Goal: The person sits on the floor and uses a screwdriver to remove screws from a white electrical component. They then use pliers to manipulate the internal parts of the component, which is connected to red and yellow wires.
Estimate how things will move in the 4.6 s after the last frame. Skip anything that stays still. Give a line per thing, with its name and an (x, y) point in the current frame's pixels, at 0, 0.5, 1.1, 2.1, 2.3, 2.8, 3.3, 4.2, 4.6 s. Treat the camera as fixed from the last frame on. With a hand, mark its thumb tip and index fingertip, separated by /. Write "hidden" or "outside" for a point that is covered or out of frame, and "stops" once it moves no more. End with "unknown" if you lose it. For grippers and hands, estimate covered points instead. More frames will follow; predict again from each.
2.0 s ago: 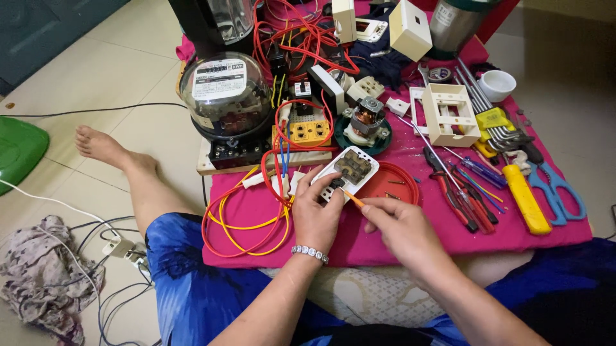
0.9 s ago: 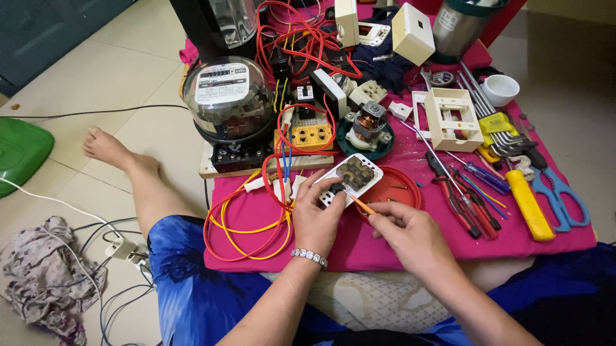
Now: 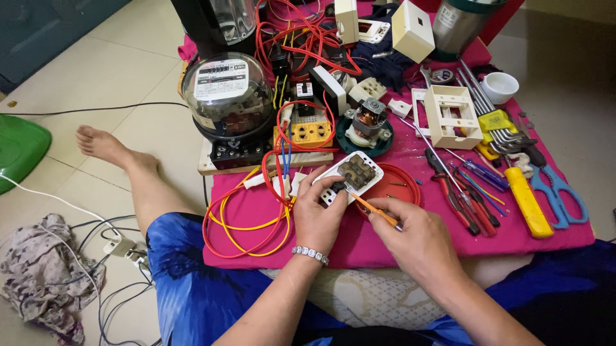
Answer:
white electrical socket plate: (349, 177) (350, 175) (345, 179) (349, 178) (360, 175) (359, 179) (360, 181) (346, 163) (358, 163)
orange screwdriver: (372, 209) (375, 219) (395, 187) (414, 164) (417, 166) (417, 166) (417, 166) (415, 174) (420, 172)
left hand: (344, 196)/(344, 182) (343, 196)/(344, 183) (346, 192)/(338, 183) (346, 195)/(340, 187) (355, 195)/(351, 187) (354, 197)/(350, 187) (354, 198)/(341, 173) (351, 183)/(342, 156) (364, 180)/(354, 152)
right hand: (376, 220)/(373, 207) (379, 214)/(364, 213) (406, 208)/(403, 197) (417, 191)/(417, 176) (404, 186)/(401, 179) (399, 185)/(394, 177) (398, 187)/(396, 178) (418, 192)/(419, 180) (422, 191)/(426, 176)

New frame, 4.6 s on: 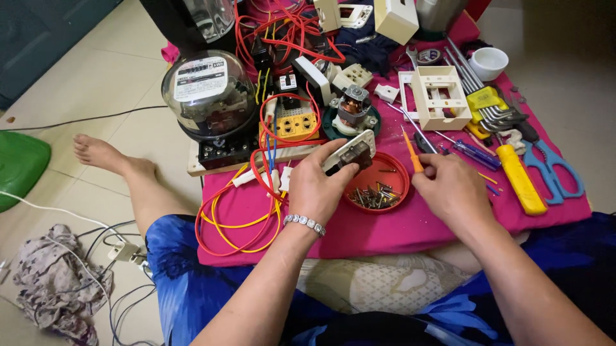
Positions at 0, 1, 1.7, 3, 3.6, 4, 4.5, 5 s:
white electrical socket plate: (348, 154) (351, 147) (350, 147) (351, 150) (353, 151) (354, 150) (338, 145) (324, 143)
orange screwdriver: (415, 159) (388, 182) (386, 178) (382, 185) (387, 181) (392, 183) (399, 182) (399, 191)
left hand: (355, 170)/(344, 142) (354, 165)/(348, 139) (354, 167)/(348, 140) (350, 170)/(347, 142) (349, 172)/(349, 143) (347, 169)/(350, 142) (338, 165)/(332, 139) (331, 155)/(314, 129)
right hand: (417, 177)/(421, 162) (396, 183)/(383, 188) (386, 194)/(387, 178) (390, 188)/(379, 184) (391, 197)/(392, 177) (398, 200)/(396, 180) (402, 196)/(400, 182) (406, 201)/(401, 188)

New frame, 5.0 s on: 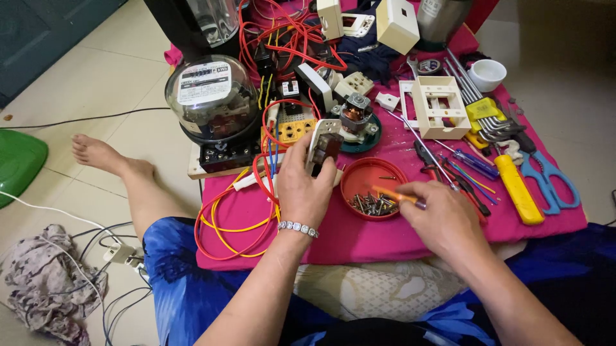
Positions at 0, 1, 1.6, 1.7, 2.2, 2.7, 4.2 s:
white electrical socket plate: (323, 148) (332, 145) (336, 147) (336, 148) (340, 148) (342, 149) (350, 152)
orange screwdriver: (397, 196) (371, 171) (370, 181) (371, 178) (374, 180) (373, 182) (392, 182)
left hand: (330, 159)/(314, 133) (340, 165)/(328, 139) (347, 165)/(334, 139) (346, 166)/(333, 140) (349, 164)/(337, 141) (349, 164)/(341, 142) (350, 168)/(350, 140)
right hand: (403, 206)/(398, 194) (379, 181)/(372, 169) (378, 183)/(371, 183) (376, 183)/(369, 177) (383, 188)/(371, 175) (378, 193)/(374, 175) (392, 198)/(389, 175)

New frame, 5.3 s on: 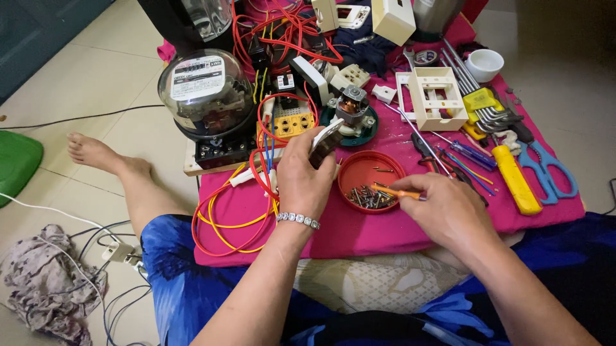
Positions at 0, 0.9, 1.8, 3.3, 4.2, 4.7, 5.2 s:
white electrical socket plate: (325, 141) (327, 145) (339, 149) (349, 145) stops
orange screwdriver: (400, 193) (406, 179) (377, 167) (380, 173) stops
left hand: (331, 157)/(324, 130) (335, 162)/(325, 134) (347, 161)/(328, 138) (355, 165)/(344, 135) stops
right hand: (405, 205)/(397, 194) (409, 190)/(402, 178) (386, 181)/(379, 164) (380, 186)/(372, 164) (376, 188)/(369, 163) (374, 189)/(376, 169) (377, 192)/(373, 168)

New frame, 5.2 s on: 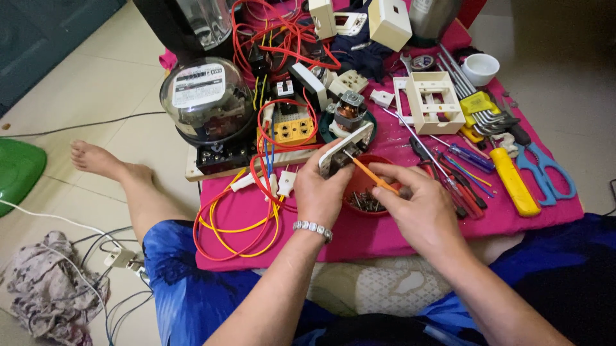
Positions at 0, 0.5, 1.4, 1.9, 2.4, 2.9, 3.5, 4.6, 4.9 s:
white electrical socket plate: (345, 150) (351, 147) (369, 155) (366, 153) (312, 165) (316, 163) stops
orange screwdriver: (378, 181) (381, 174) (397, 180) (408, 182) (395, 175) (375, 180) (382, 171) (402, 172) (397, 181)
left hand: (355, 170)/(341, 142) (357, 169)/(348, 138) (361, 172)/(369, 148) (360, 170)/(362, 145) (314, 165)/(288, 158) (323, 168)/(294, 154) stops
right hand: (375, 196)/(371, 172) (391, 178)/(381, 169) (410, 197)/(403, 181) (423, 196)/(415, 180) (393, 190)/(391, 178) (378, 194)/(377, 186) (378, 185)/(381, 182) (399, 193)/(398, 188) (397, 198)/(399, 198)

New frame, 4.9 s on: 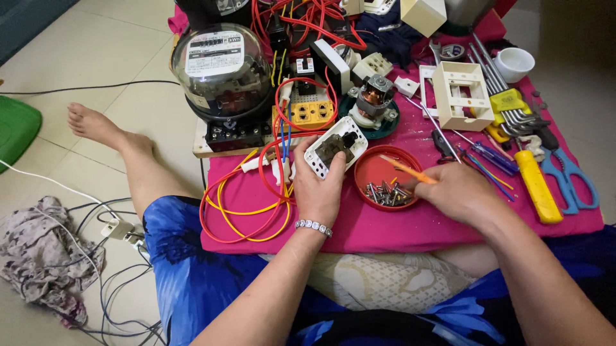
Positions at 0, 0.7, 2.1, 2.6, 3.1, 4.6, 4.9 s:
orange screwdriver: (416, 174) (411, 178) (398, 181) (397, 179) (400, 180) (406, 172) (402, 172)
right hand: (414, 192)/(415, 192) (413, 196)/(403, 200) (398, 202)/(394, 199) (396, 199)/(397, 198) (400, 200)/(401, 201) (404, 191)/(398, 183) (401, 193)/(395, 185)

